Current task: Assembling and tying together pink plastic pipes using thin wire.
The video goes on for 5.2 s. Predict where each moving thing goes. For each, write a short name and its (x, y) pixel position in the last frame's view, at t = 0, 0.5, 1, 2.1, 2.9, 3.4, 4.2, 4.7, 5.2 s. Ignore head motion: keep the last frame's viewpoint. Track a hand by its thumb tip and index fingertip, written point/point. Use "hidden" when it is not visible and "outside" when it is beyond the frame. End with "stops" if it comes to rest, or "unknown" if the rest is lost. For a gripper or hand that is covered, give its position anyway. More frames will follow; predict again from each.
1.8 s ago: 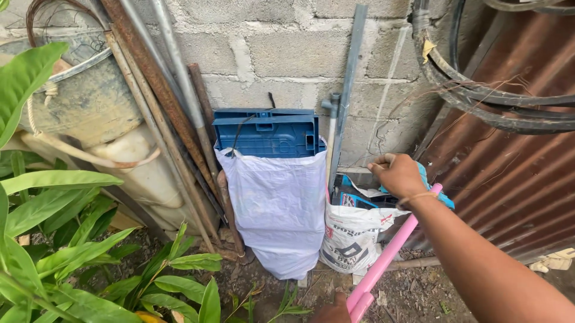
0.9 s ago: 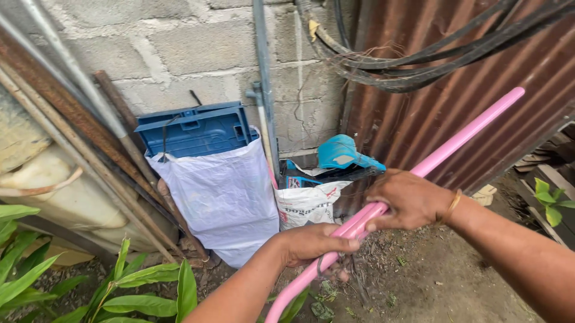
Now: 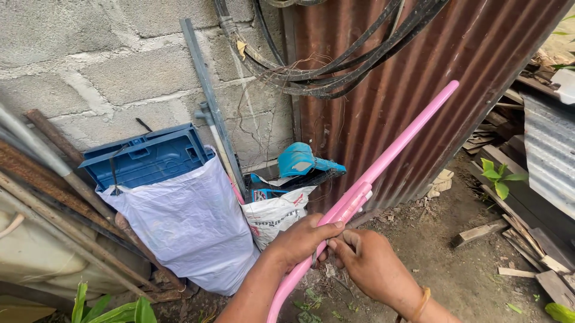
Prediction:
bundle of pink pipes: (341, 211) (342, 209) (331, 214) (360, 226) (381, 230) (373, 225) (370, 214) (379, 217) (377, 213)
frayed gray tie string: (319, 253) (313, 250) (312, 251) (382, 192) (395, 181) (393, 178) (393, 169) (405, 170) (404, 164)
left hand: (342, 225)/(339, 233) (325, 209)/(336, 237) (330, 223)/(330, 242) (340, 277)/(340, 248) (340, 262)/(341, 250) (347, 262)/(339, 252) (345, 242)/(338, 236) (357, 235)/(345, 246) (354, 224)/(351, 244)
right hand: (331, 241)/(333, 249) (325, 252)/(328, 248) (320, 257)/(327, 261) (378, 186)/(367, 188) (390, 197)/(386, 194) (376, 193)/(377, 198) (369, 169)/(374, 177) (381, 175)/(386, 184) (373, 174)/(386, 175)

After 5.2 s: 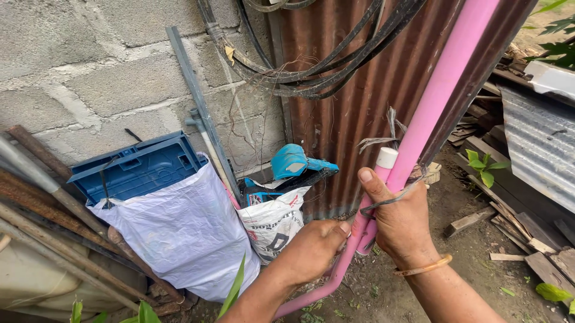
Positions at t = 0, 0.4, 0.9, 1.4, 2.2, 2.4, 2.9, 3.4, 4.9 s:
bundle of pink pipes: (370, 211) (371, 213) (360, 230) (340, 222) (345, 222) (344, 222) (340, 234) (335, 239) (346, 240)
frayed gray tie string: (393, 161) (391, 161) (383, 185) (349, 156) (367, 166) (366, 166) (360, 178) (345, 182) (361, 186)
left hand: (348, 223)/(346, 243) (350, 234)/(343, 251) (338, 241)/(333, 263) (318, 235)/(316, 241) (329, 252)/(330, 235) (317, 243)/(318, 235) (316, 264)/(318, 247) (312, 266)/(304, 266) (321, 262)/(319, 260)
right hand: (364, 173)/(376, 174) (367, 177)/(375, 175) (346, 201)/(364, 195) (331, 191)/(341, 174) (356, 162)/(342, 169) (349, 164)/(340, 173) (346, 196)/(341, 195) (329, 225)/(337, 213) (337, 235)/(344, 224)

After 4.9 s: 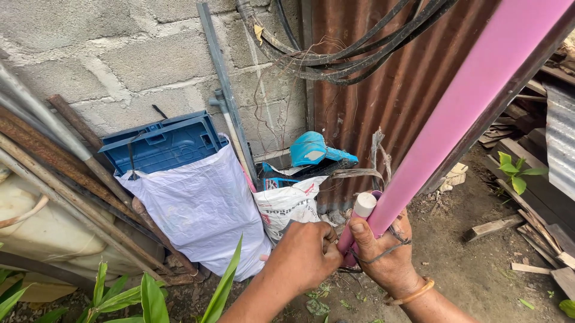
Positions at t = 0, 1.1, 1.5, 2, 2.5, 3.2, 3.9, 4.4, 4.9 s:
bundle of pink pipes: (359, 229) (354, 228) (299, 209) (258, 201) (250, 194) (260, 186) (244, 184) (195, 215) (178, 239)
frayed gray tie string: (379, 175) (379, 174) (329, 177) (277, 227) (261, 228) (276, 219) (272, 180) (314, 208) (248, 124)
left hand: (332, 248)/(330, 247) (328, 252)/(320, 242) (312, 247)/(293, 217) (265, 233)/(273, 208) (228, 219)/(266, 227) (261, 218)/(273, 197) (225, 208)/(266, 204) (206, 236)/(222, 217) (191, 256)/(207, 238)
right hand: (350, 223)/(358, 213) (347, 223)/(352, 216) (307, 198)/(314, 156) (282, 237)/(284, 231) (268, 236)/(279, 236) (277, 230)/(285, 223) (287, 175)/(289, 179) (311, 196)/(315, 202) (249, 128)/(255, 118)

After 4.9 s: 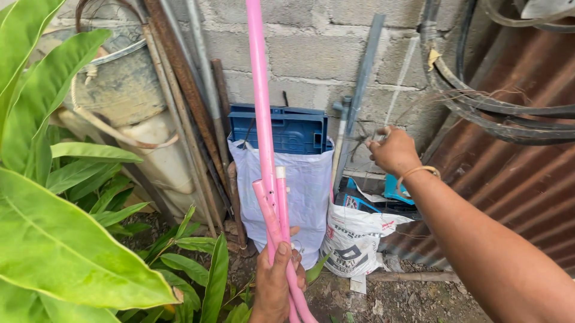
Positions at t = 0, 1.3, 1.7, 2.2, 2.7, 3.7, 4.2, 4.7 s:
bundle of pink pipes: (275, 220) (337, 217) (337, 220) (316, 207) (311, 198) (299, 266) (249, 273) (287, 288)
left hand: (284, 242)/(295, 230) (322, 220)/(344, 227) (314, 219)/(341, 227) (298, 212)/(322, 220) (313, 230)/(303, 233) (257, 296)/(253, 289) unknown
right hand: (369, 143)/(377, 135) (343, 249)/(358, 263) (342, 255)/(335, 245) (324, 284)/(318, 245) (335, 248)/(345, 239) (378, 275)/(389, 269) (336, 274)/(349, 262) (390, 312)/(380, 295)

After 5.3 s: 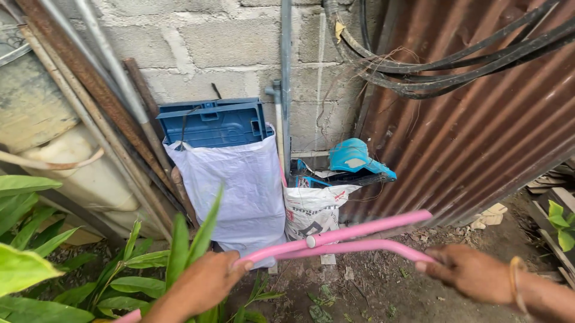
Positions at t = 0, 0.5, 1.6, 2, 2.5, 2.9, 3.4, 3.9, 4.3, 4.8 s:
bundle of pink pipes: (314, 244) (319, 248) outside (343, 264) (342, 232) (328, 237) (315, 269) (306, 193) (323, 284) outside
left hand: (250, 263)/(232, 274) (266, 273)/(238, 291) outside (261, 283)/(241, 300) (262, 259)/(242, 273) (235, 261)/(210, 269) (253, 210)/(249, 197) (212, 137)/(176, 112) (230, 240)/(188, 229) (212, 294)/(179, 282)
right hand: (420, 270)/(436, 280) (420, 253)/(427, 249) outside (416, 267)/(441, 283) (410, 230)/(441, 244) (407, 247)/(430, 249) (387, 240)/(407, 231) (387, 232)/(420, 245) outside outside/(431, 319)

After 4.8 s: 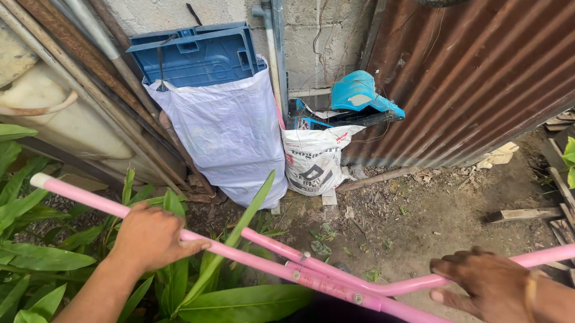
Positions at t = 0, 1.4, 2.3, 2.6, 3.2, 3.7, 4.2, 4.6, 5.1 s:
bundle of pink pipes: (319, 276) (335, 276) (325, 216) (322, 224) (324, 232) (322, 222) (311, 201) (309, 196) (308, 188)
left hand: (206, 248)/(171, 237) (246, 262)/(211, 257) (234, 213)/(198, 215) (225, 225)/(190, 220) (224, 237)/(183, 235) (223, 231)/(191, 221) (198, 204)/(167, 196) (193, 203)/(162, 196) (188, 197)/(153, 198)
right hand: (438, 294)/(435, 265) (441, 322)/(434, 281) (412, 233)/(412, 215) (407, 230)/(416, 223) (399, 226)/(407, 209) (398, 223)/(413, 210) (396, 201)/(416, 186) (393, 199)/(422, 187) (409, 207)/(403, 145)

